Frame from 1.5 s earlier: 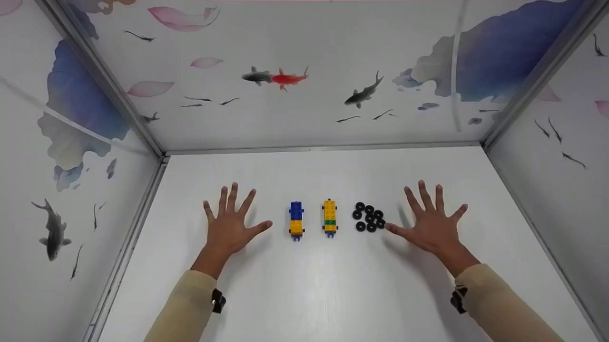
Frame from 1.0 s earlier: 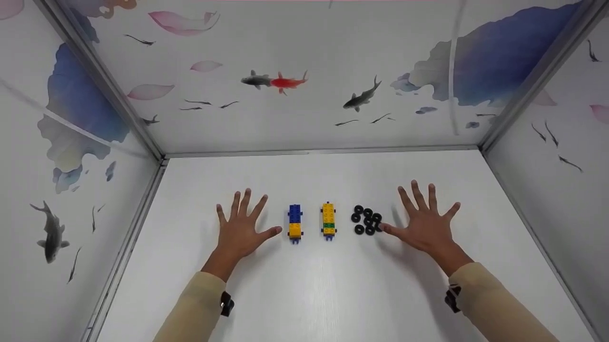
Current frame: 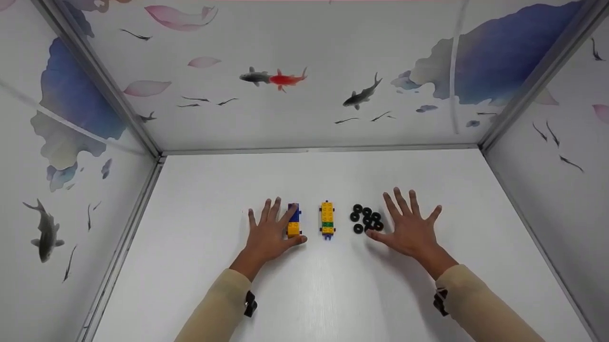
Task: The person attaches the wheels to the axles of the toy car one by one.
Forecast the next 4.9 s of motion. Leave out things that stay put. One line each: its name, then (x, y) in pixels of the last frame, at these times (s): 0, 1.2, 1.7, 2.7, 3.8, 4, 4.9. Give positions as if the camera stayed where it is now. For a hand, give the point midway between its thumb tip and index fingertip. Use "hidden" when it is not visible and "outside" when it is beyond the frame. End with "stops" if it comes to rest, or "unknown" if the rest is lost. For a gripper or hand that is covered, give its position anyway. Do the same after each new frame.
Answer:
black toy wheel: (378, 226) (378, 226) (378, 226) (378, 225) (382, 227) (384, 225) (354, 212)
left hand: (306, 222) (309, 224) (308, 223) (310, 217) (297, 203) (294, 203) (306, 213)
right hand: (380, 214) (379, 224) (383, 227) (383, 230) (386, 230) (387, 227) (355, 215)

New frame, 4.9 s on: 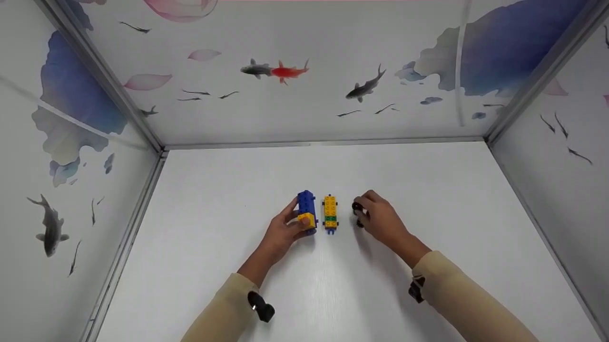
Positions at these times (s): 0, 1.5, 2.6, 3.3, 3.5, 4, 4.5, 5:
blue and yellow toy car: (306, 211) (317, 218) (317, 220) (319, 218) (317, 217) (312, 216) stops
black toy wheel: (357, 206) (328, 205) (328, 207) (329, 205) (328, 204) (321, 203) stops
left hand: (309, 207) (319, 215) (321, 217) (322, 210) (321, 210) (317, 212) stops
right hand: (358, 209) (330, 208) (329, 210) (332, 208) (334, 206) (366, 209) (381, 213) (385, 218)

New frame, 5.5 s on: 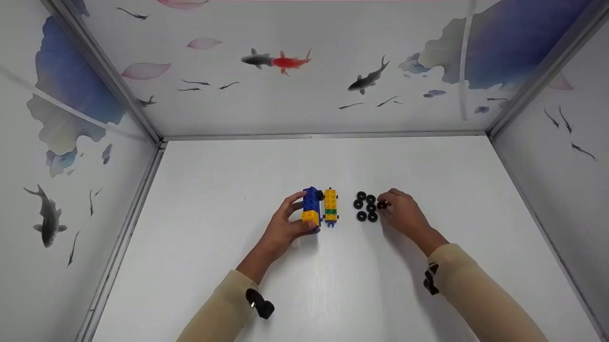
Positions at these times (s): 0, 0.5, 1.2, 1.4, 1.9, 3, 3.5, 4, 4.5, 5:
black toy wheel: (382, 205) (363, 203) (340, 211) (335, 215) (327, 218) stops
right hand: (384, 207) (366, 206) (341, 215) (337, 218) (330, 223) stops

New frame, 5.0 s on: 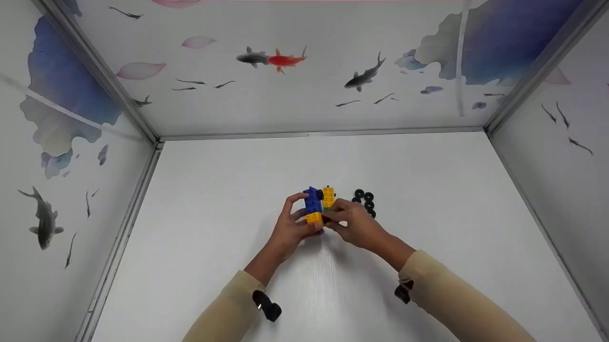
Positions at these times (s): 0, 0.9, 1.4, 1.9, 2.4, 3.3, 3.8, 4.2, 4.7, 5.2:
black toy wheel: (320, 195) (322, 192) hidden hidden hidden (329, 219) (319, 229) (311, 231) hidden hidden
left hand: (319, 208) (314, 195) (319, 198) (322, 202) (318, 203) (305, 195) (310, 196) (314, 195) stops
right hand: (326, 221) (330, 199) (323, 187) (322, 190) (328, 188) (332, 209) (330, 224) (323, 231) stops

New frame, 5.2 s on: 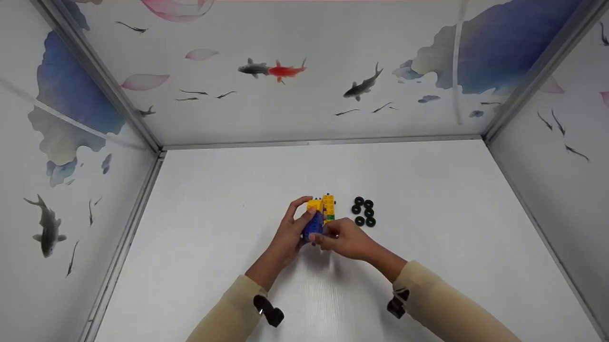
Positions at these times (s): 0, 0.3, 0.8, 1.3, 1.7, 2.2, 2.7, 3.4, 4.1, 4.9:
left hand: (318, 203) (320, 205) (321, 210) (321, 213) (321, 214) (322, 215) (317, 214) (313, 212) (312, 213) (317, 215)
right hand: (320, 241) (321, 240) (322, 241) (323, 242) (322, 241) (324, 242) (341, 233) (370, 227) (375, 226) (363, 215)

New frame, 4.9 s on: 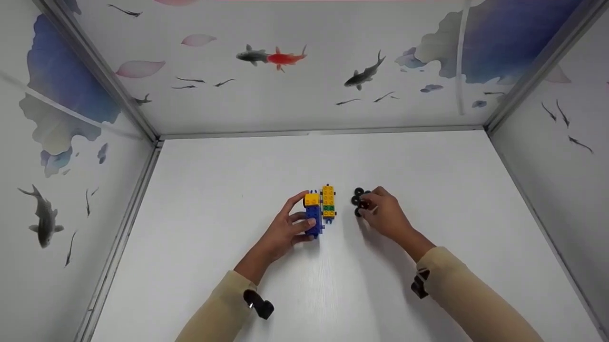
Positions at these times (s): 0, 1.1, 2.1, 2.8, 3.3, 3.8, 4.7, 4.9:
black toy wheel: (364, 204) (329, 200) (324, 200) (324, 200) (316, 195) stops
right hand: (363, 206) (331, 203) (327, 204) (328, 202) (347, 196) (361, 212) stops

